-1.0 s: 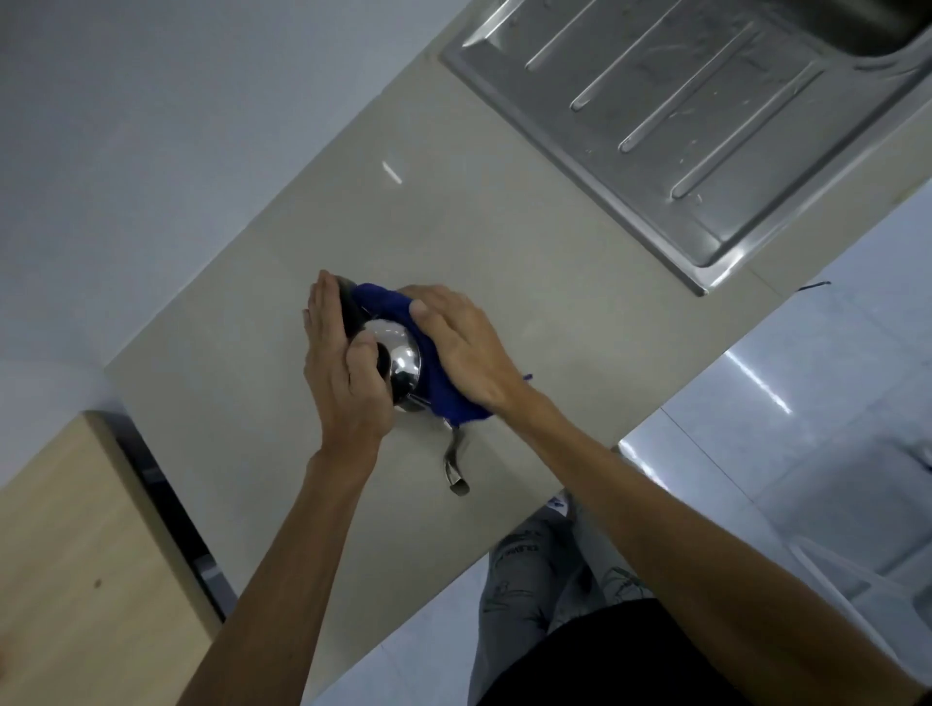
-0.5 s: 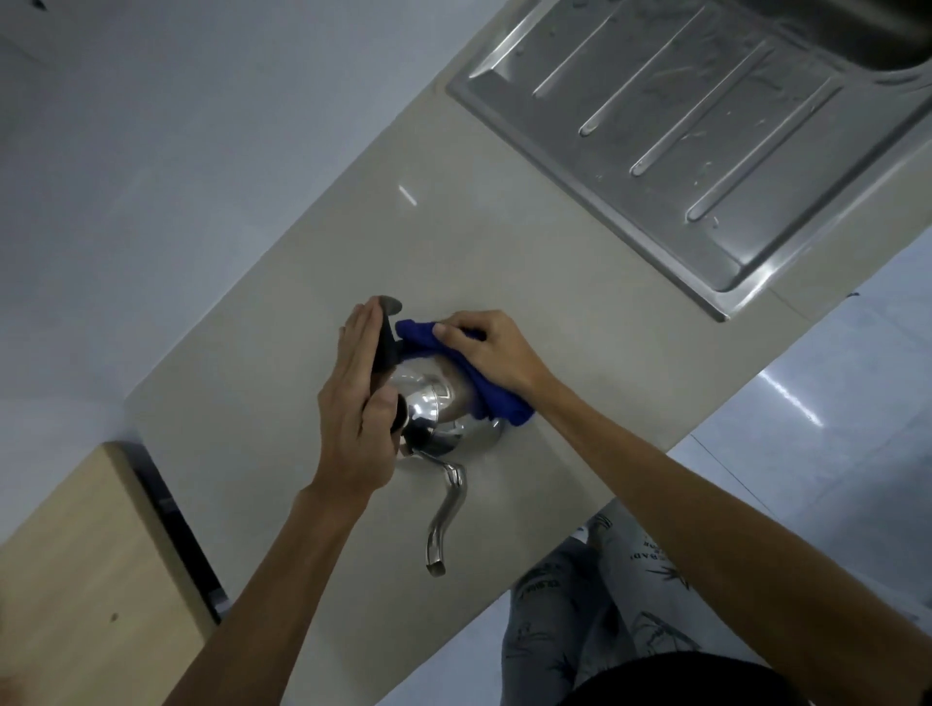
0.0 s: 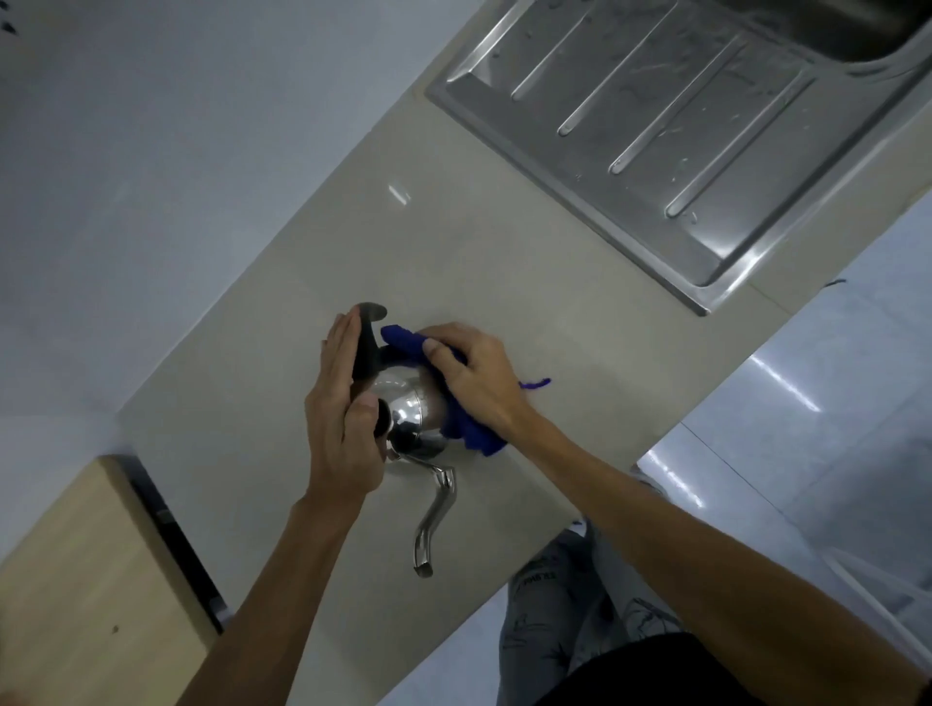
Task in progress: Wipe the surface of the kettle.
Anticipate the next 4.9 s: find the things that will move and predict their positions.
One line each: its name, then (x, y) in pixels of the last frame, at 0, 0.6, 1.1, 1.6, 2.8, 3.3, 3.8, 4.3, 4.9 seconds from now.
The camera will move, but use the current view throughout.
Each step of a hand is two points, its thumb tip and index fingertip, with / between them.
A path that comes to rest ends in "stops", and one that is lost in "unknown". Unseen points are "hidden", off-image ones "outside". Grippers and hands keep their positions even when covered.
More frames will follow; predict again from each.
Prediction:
stainless steel gooseneck kettle: (412, 409) (426, 416) (427, 414) (435, 411) (429, 446) (409, 460) (398, 451) (403, 462) (279, 457)
blue cloth: (454, 396) (484, 383) (511, 392) (512, 402) (630, 334) (616, 392) (532, 492) stops
left hand: (367, 382)/(370, 324) (370, 397)/(378, 324) (379, 400)/(390, 340) (378, 387)/(380, 336) (389, 434)/(371, 346) (380, 445)/(350, 387) (306, 453)/(306, 436) (355, 536)/(333, 507) (223, 535)/(196, 519)
right hand: (435, 342)/(420, 340) (454, 342)/(429, 332) (499, 375)/(473, 344) (489, 359)/(472, 338) (636, 343)/(584, 275) (579, 354)/(565, 285) (467, 419)/(465, 392) (432, 372)/(438, 384) (298, 370)/(315, 370)

